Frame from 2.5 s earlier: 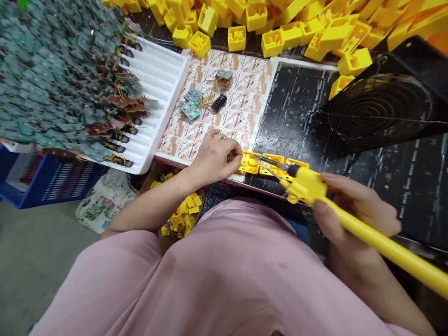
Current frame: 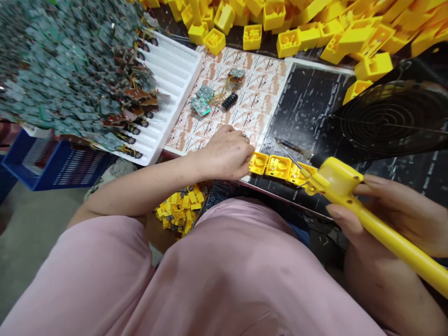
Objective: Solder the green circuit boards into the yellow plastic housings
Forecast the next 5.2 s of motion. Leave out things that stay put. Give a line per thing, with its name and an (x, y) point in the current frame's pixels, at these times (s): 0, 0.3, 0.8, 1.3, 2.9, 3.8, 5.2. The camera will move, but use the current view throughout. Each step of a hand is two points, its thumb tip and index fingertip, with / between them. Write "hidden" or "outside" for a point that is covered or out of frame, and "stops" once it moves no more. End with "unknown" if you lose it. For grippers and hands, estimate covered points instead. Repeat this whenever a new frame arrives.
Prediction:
yellow soldering gun: (339, 183) (337, 177) (341, 177) (339, 150) hidden (347, 197) hidden
small circuit board with wires: (236, 74) (236, 74) (242, 51) (248, 12) hidden hidden hidden
left hand: (246, 162)/(239, 163) (243, 113)/(239, 102) (239, 61)/(231, 62) (237, 31)/(243, 36) (268, 156)/(263, 159) (266, 156)/(261, 158) (265, 163)/(258, 164)
right hand: (313, 201)/(356, 177) (320, 188)/(346, 167) (314, 196)/(340, 168) (291, 179)/(297, 162) unknown

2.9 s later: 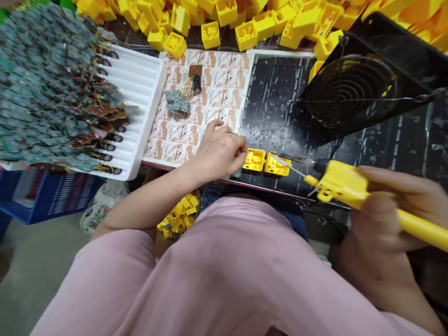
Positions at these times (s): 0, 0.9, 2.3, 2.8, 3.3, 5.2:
yellow soldering gun: hidden (316, 178) hidden hidden (327, 152) (320, 171)
left hand: (243, 151)/(241, 154) (242, 151)/(239, 153) (242, 158)/(237, 160) (247, 162)/(250, 144) (192, 157)/(189, 138) (241, 158)/(244, 157)

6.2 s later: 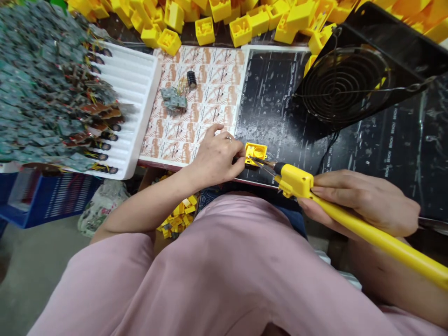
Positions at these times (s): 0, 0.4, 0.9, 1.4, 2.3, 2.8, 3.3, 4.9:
yellow soldering gun: (296, 183) (316, 182) (291, 182) (303, 181) (299, 173) (317, 171) hidden (329, 152)
left hand: (241, 155)/(239, 157) (242, 155)/(239, 158) (242, 156)/(240, 158) (243, 157)/(240, 158) (245, 146)/(244, 150) (245, 145)/(241, 149) (247, 144)/(247, 135) (240, 147)/(251, 136)
right hand: (303, 201)/(306, 198) (327, 209)/(320, 201) (299, 201)/(305, 200) (314, 206)/(313, 199) (299, 185)/(311, 188) (324, 184)/(337, 185) unknown

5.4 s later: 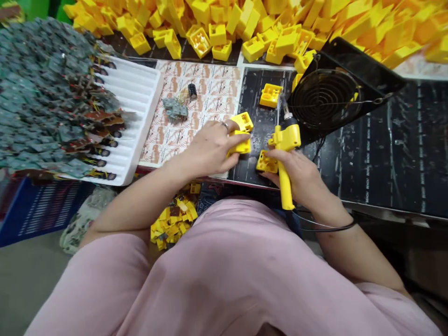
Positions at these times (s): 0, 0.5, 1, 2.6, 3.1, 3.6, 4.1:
yellow soldering gun: (286, 143) (298, 146) (280, 133) (262, 127) (250, 134) (305, 146) (308, 160)
yellow plastic housing: (242, 144) (248, 155) (243, 152) (250, 160) (248, 162) (254, 161) (254, 161)
yellow plastic housing: hidden hidden (217, 150) (232, 161) stops
small circuit board with wires: hidden hidden hidden (164, 23) (194, 161) hidden hidden
left hand: (240, 152)/(247, 137) (249, 167)/(255, 141) (219, 161)/(220, 135) (157, 15)/(169, 13) (189, 165)/(193, 160) (209, 149)/(207, 150) (218, 159)/(219, 161)
right hand: (265, 171)/(265, 153) (273, 175)/(271, 157) (264, 167)/(261, 146) (236, 168)/(240, 139) (234, 169)/(230, 148) (287, 177)/(336, 124) (306, 172)/(298, 145)

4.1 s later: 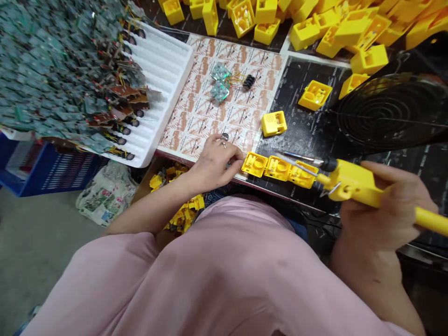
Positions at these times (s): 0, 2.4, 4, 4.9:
yellow soldering gun: (350, 183) hidden (378, 164) (318, 146)
yellow plastic housing: (303, 175) (303, 175) (303, 175) (297, 168)
bunch of green circuit boards: (221, 82) (221, 82) (221, 82) (228, 60)
left hand: (240, 160)/(240, 161) (242, 164)/(240, 166) (250, 174)/(266, 149) outside/(208, 22)

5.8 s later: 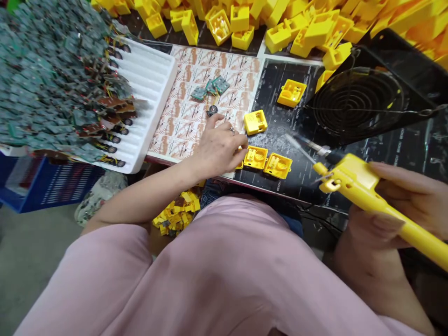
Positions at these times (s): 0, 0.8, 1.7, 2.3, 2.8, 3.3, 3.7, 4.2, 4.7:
yellow soldering gun: (354, 181) (289, 180) (308, 172) (316, 175) (306, 185) (301, 184) (299, 183) (308, 183) hidden
left hand: (246, 146)/(241, 148) (248, 145)/(244, 148) (209, 150)/(219, 146) (244, 149)/(245, 152) (246, 153)/(242, 160) (247, 154)/(241, 160) (248, 154)/(240, 158) (252, 154)/(241, 158) (243, 176)/(245, 155)
right hand: (353, 206)/(374, 163) (285, 194)/(301, 196) (299, 183)/(362, 161) (307, 187)/(367, 166) (304, 199)/(320, 182) (299, 205)/(316, 200) (309, 199)/(321, 199) (318, 203)/(317, 196) unknown

